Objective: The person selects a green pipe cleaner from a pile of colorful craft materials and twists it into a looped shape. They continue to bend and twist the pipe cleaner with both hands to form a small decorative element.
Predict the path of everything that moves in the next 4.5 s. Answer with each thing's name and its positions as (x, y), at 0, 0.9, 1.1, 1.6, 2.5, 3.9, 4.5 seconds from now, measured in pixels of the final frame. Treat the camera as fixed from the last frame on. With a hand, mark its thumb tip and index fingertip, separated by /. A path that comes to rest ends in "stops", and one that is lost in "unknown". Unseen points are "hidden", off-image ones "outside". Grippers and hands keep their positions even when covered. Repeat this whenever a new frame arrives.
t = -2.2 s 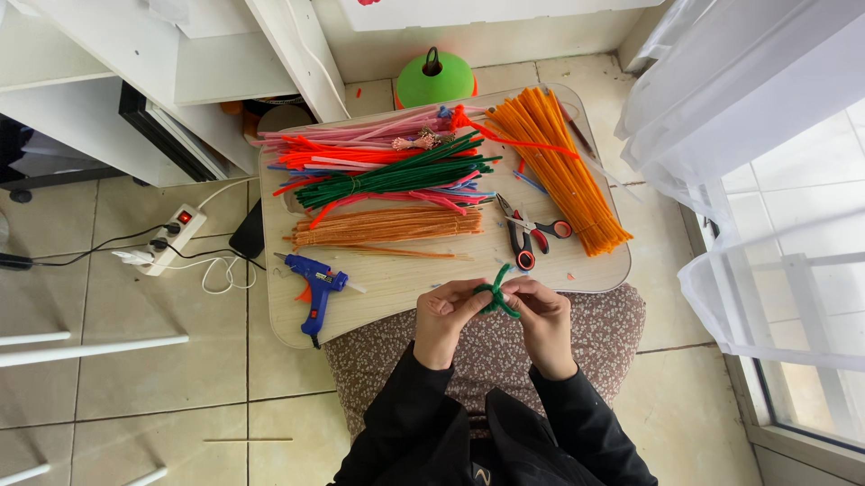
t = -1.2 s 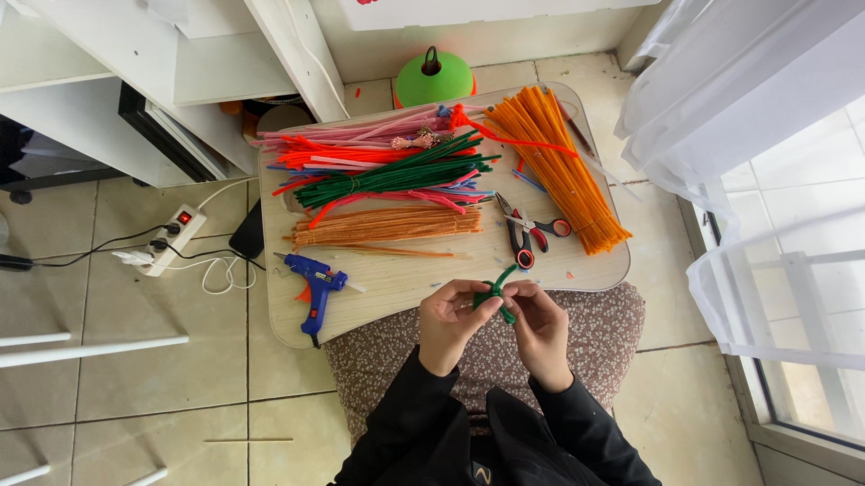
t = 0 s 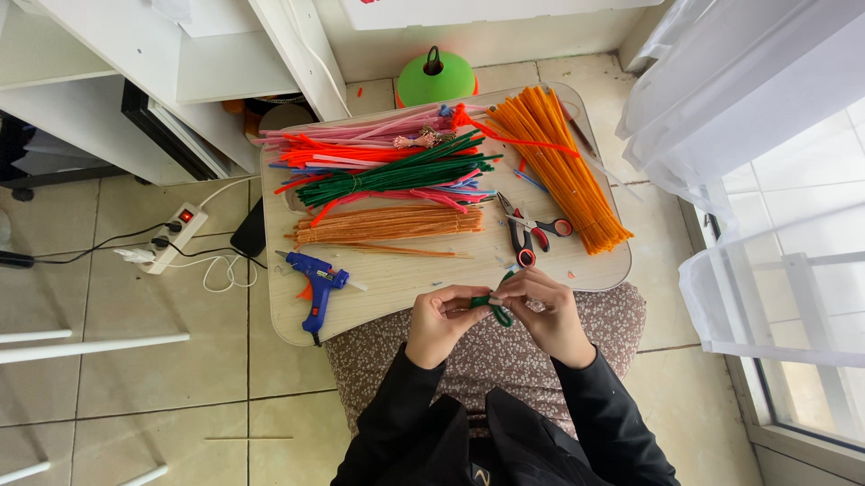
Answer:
left hand: (496, 312)/(490, 290) (504, 315)/(498, 298) (499, 308)/(492, 283) (509, 326)/(505, 307) (483, 291)/(480, 285) (477, 292)/(474, 283) (494, 311)/(481, 278)
right hand: (492, 295)/(490, 299) (542, 225)/(542, 229) (543, 232)/(545, 236) (526, 235)/(530, 239) (499, 298)/(502, 291) (500, 303)/(498, 302) (499, 296)/(493, 294)

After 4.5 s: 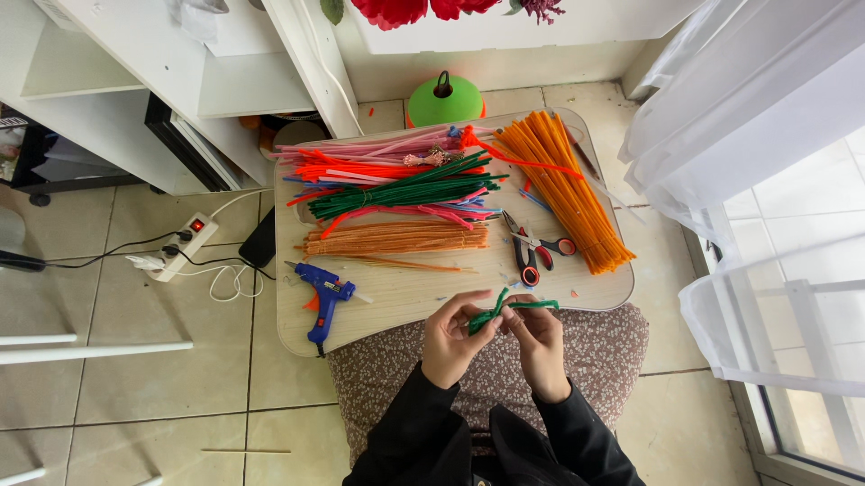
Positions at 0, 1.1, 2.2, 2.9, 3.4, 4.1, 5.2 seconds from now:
left hand: (500, 326)/(488, 293) (490, 310)/(490, 297) (497, 315)/(492, 304) (495, 313)/(498, 297) (501, 313)/(498, 298) (497, 311)/(494, 296) (493, 309)/(490, 292)
right hand: (506, 312)/(500, 309) (498, 315)/(500, 309) (505, 306)/(505, 303) (533, 286)/(528, 275) (531, 290)/(532, 285) (512, 313)/(511, 315) (505, 317)/(506, 316)

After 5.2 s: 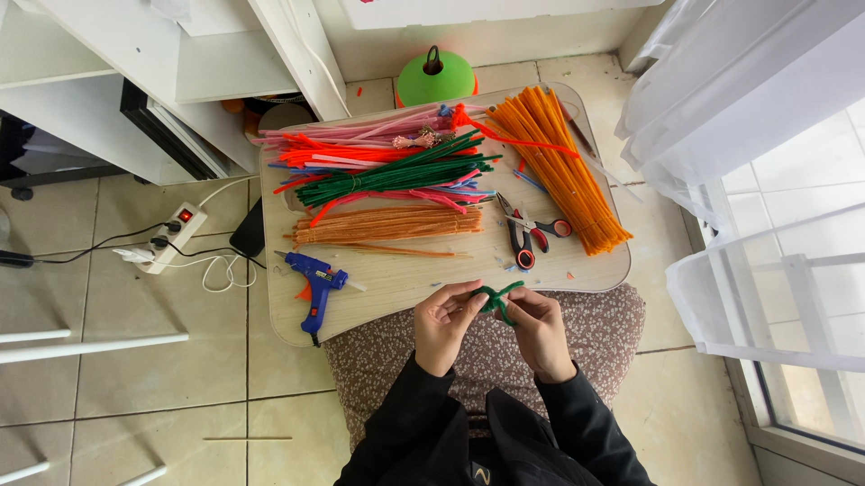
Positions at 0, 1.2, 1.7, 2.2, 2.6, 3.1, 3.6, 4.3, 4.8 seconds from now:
left hand: (485, 295)/(482, 278) (502, 319)/(490, 296) stops
right hand: (498, 302)/(499, 302) (500, 308)/(499, 307) (500, 312)/(501, 310) (502, 310)/(497, 308) (500, 312)/(496, 309) (497, 309)/(494, 308) (494, 307)/(494, 312) (492, 310)/(492, 319) (493, 309)/(495, 320)

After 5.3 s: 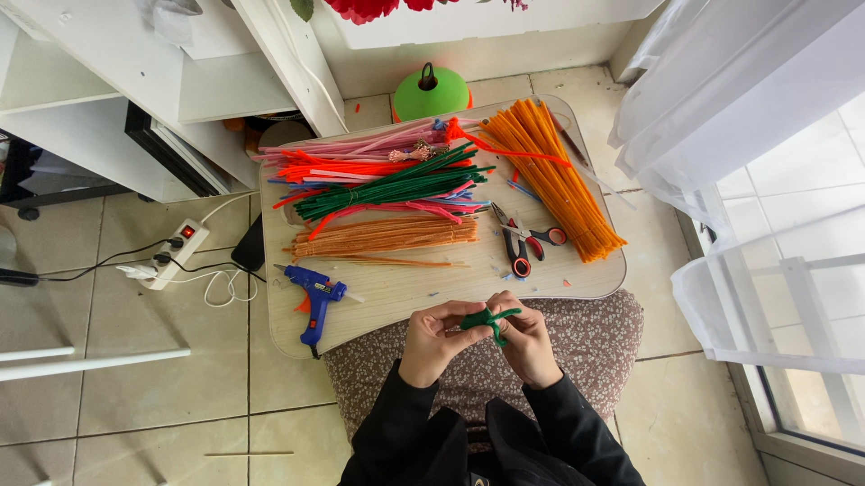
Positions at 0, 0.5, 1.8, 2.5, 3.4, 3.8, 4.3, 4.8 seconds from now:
twisted green pipe cleaner: (488, 320) (488, 324) (484, 317) (484, 313) (476, 303) (478, 306) (474, 300) (477, 310)
left hand: (495, 335)/(485, 307) (482, 322)/(481, 306) (481, 318)/(478, 299) (482, 313)/(476, 295) (470, 302)/(466, 287) (485, 311)/(481, 297) (467, 299)/(469, 295) (471, 303)/(468, 287)
right hand: (488, 314)/(489, 324) (491, 323)/(490, 323) (482, 315)/(485, 320) (483, 304)/(484, 310) stops

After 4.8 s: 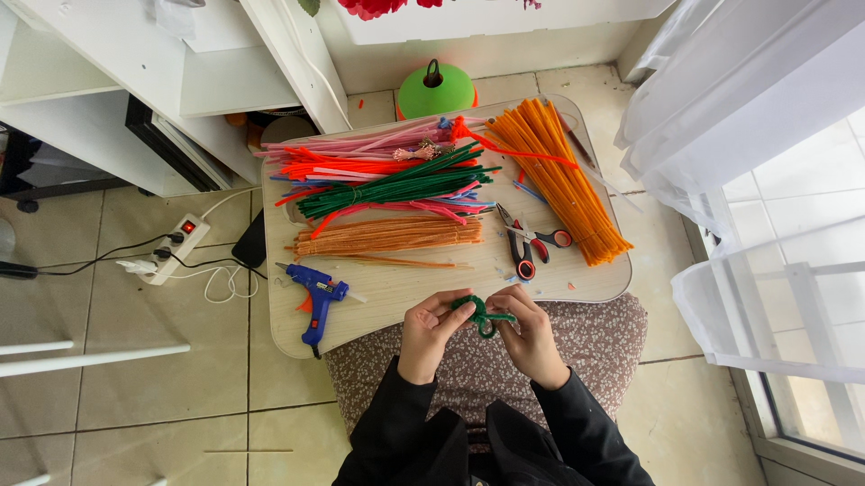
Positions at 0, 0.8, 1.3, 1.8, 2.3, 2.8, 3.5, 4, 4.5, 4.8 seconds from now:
left hand: (475, 307)/(472, 291) (482, 313)/(477, 298) (485, 316)/(481, 302) (472, 319)/(470, 304) (474, 320)/(464, 308) (474, 306)/(469, 296) stops
right hand: (490, 308)/(488, 312) (494, 311)/(490, 316) (497, 314)/(491, 313) (503, 311)/(496, 311) (488, 316)/(493, 301) (495, 307)/(501, 292) (498, 315)/(490, 310) (494, 316)/(495, 326) stops

